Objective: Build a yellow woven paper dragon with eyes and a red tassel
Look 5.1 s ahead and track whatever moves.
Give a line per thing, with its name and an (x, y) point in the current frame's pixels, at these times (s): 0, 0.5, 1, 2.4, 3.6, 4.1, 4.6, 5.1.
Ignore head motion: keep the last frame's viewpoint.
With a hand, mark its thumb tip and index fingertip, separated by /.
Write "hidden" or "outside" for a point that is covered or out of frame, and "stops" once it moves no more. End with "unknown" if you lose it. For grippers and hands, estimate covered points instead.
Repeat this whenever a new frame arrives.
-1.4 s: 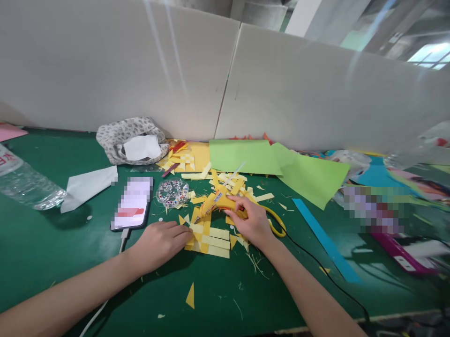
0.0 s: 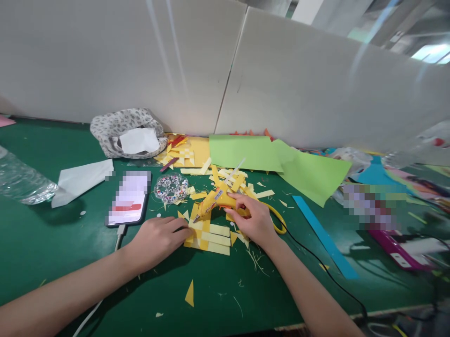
yellow hot glue gun: (218, 198) (228, 188) (241, 185) (245, 193) stops
woven yellow paper strips: (205, 234) (204, 234) (205, 233) (200, 230) (199, 223) (190, 208) (192, 215) (197, 230)
left hand: (185, 231)/(191, 232) (189, 231)/(193, 216) (191, 234)/(194, 222) (188, 231)/(190, 224) (192, 236)/(195, 227) (177, 209)/(178, 206) (189, 223)/(187, 206) (189, 227)/(191, 211)
right hand: (229, 208)/(235, 211) (233, 201)/(241, 197) (243, 194)/(251, 193) (206, 240)/(205, 227) (211, 235)/(207, 230) (224, 225)/(229, 216) (218, 221)/(224, 203) (218, 219)/(216, 211)

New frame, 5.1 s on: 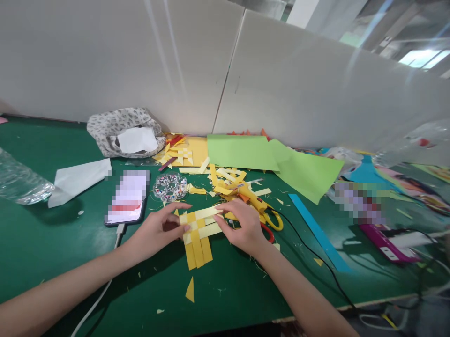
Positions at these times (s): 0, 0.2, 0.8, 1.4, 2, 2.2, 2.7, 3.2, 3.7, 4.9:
yellow hot glue gun: (243, 192) (243, 192) (243, 192) (243, 192) (234, 189) (230, 185) (237, 190) (237, 190) (237, 190) (223, 193)
left hand: (189, 225)/(191, 209) (183, 222)/(187, 204) (190, 239)/(196, 233) (191, 239)/(203, 228) (191, 239)/(203, 228) (191, 240)/(202, 228) (191, 240)/(200, 229) (191, 241)/(200, 229) (189, 240)/(197, 219) (190, 238)/(197, 225)
right hand: (217, 217)/(216, 209) (214, 219)/(213, 211) (214, 216)/(209, 215) (212, 220)/(206, 218) (227, 188)/(226, 182) (227, 186)/(218, 181) (216, 182)/(208, 167) (202, 157)/(201, 155) (235, 179)/(236, 168) (230, 202)/(228, 183)

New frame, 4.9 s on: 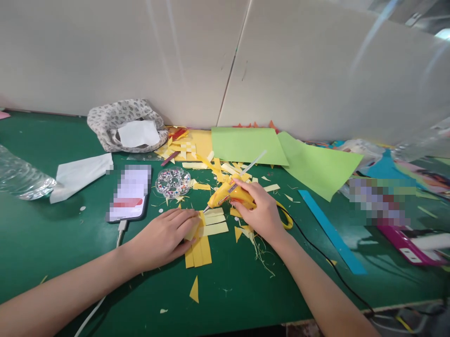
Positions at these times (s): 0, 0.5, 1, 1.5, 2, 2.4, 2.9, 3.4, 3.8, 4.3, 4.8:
yellow hot glue gun: (229, 189) (231, 190) (229, 192) (230, 190) (231, 191) (228, 192) (232, 190) (237, 187) (237, 186) (239, 185) (245, 181)
left hand: (194, 237)/(201, 223) (195, 237)/(203, 222) (194, 237)/(202, 222) (195, 236)/(203, 222) (194, 236)/(202, 223) (194, 236)/(202, 222) (193, 237)/(201, 213) (194, 237)/(204, 220) (194, 238)/(204, 220) (195, 237)/(204, 223) (193, 235)/(203, 229)
right hand: (236, 199)/(234, 179) (237, 199)/(233, 180) (239, 199)/(232, 180) (240, 197)/(234, 179) (240, 198)/(234, 179) (237, 200)/(232, 180) (239, 198)/(235, 179) (244, 195)/(244, 176) (243, 195)/(244, 176) (244, 194)/(246, 176) (248, 190)/(254, 171)

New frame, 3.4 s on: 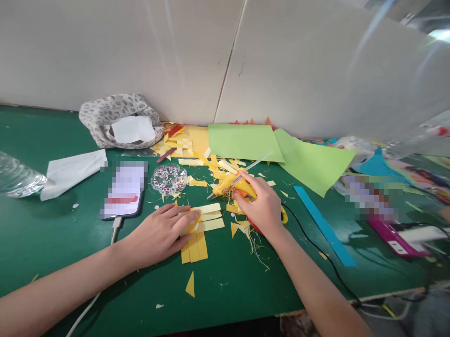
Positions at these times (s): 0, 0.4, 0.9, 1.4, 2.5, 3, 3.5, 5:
yellow hot glue gun: (233, 183) (233, 182) (235, 181) (241, 177) (238, 182) (231, 188) (230, 190) (220, 193)
woven yellow paper strips: (198, 226) (197, 226) (198, 226) (197, 223) (190, 223) stops
left hand: (190, 232)/(200, 215) (190, 234)/(200, 216) (190, 233)/(200, 219) (189, 231)/(198, 225) (190, 223)/(191, 219) (183, 217)/(189, 221) (181, 219)/(194, 215) (181, 222)/(190, 220)
right hand: (240, 190)/(240, 172) (239, 191)/(240, 172) (240, 190)/(242, 171) (244, 186)/(250, 167) (239, 192)/(249, 172) (233, 198)/(239, 178) (235, 199)/(238, 179) (232, 198)/(224, 181)

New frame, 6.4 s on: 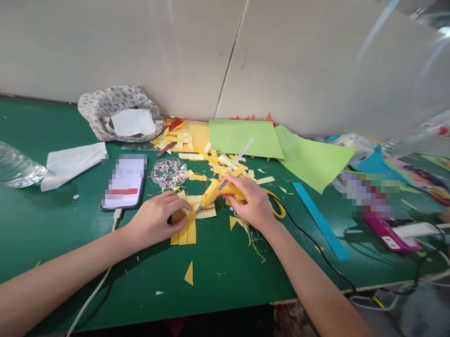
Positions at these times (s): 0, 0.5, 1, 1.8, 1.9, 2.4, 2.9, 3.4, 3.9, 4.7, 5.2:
yellow hot glue gun: (220, 187) (218, 187) (229, 182) (233, 180) (233, 180) (236, 178) (236, 179) (233, 180) (225, 184) stops
woven yellow paper strips: (188, 215) (188, 215) (188, 214) (190, 215) (191, 215) (189, 214) (196, 210) stops
left hand: (182, 214)/(189, 212) (182, 214)/(190, 210) (183, 213)/(193, 186) (180, 216)/(196, 214) (181, 216)/(195, 214) (180, 215)/(187, 212) (190, 235)/(196, 214) (192, 226)/(194, 213) (184, 207)/(189, 208) (185, 212)/(189, 208) (181, 206)/(183, 205)
right hand: (229, 193)/(224, 174) (226, 194)/(223, 174) (236, 193)/(235, 169) (241, 190)/(240, 169) (240, 190)/(240, 169) (241, 189)/(244, 166) (241, 188)/(246, 166) (238, 189)/(243, 167) (232, 193)/(233, 173) stops

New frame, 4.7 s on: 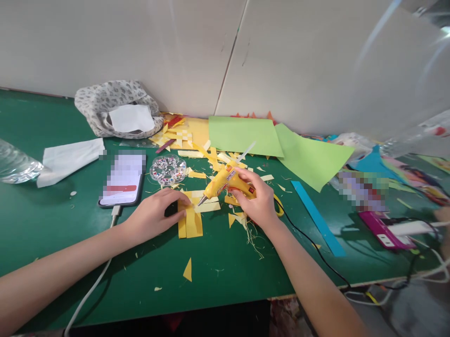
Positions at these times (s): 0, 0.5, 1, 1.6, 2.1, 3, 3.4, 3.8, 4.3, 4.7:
yellow hot glue gun: (225, 178) (223, 180) (212, 187) (211, 188) (212, 187) (212, 188) (224, 181) (226, 180) (232, 174) (244, 172)
left hand: (184, 210)/(188, 205) (180, 203)/(182, 202) (183, 206)/(189, 207) (182, 207)/(188, 207) (182, 207)/(188, 207) (182, 208)/(188, 207) (181, 206)/(182, 201) (188, 211)/(185, 204) (190, 212)/(186, 207) (181, 194)/(186, 190)
right hand: (233, 188)/(234, 169) (231, 189)/(232, 171) (229, 191)/(218, 181) (227, 193)/(216, 183) (229, 191)/(217, 179) (227, 192)/(216, 182) (231, 192)/(230, 172) (233, 190)/(231, 171) (236, 184)/(240, 166) (244, 178)/(250, 163)

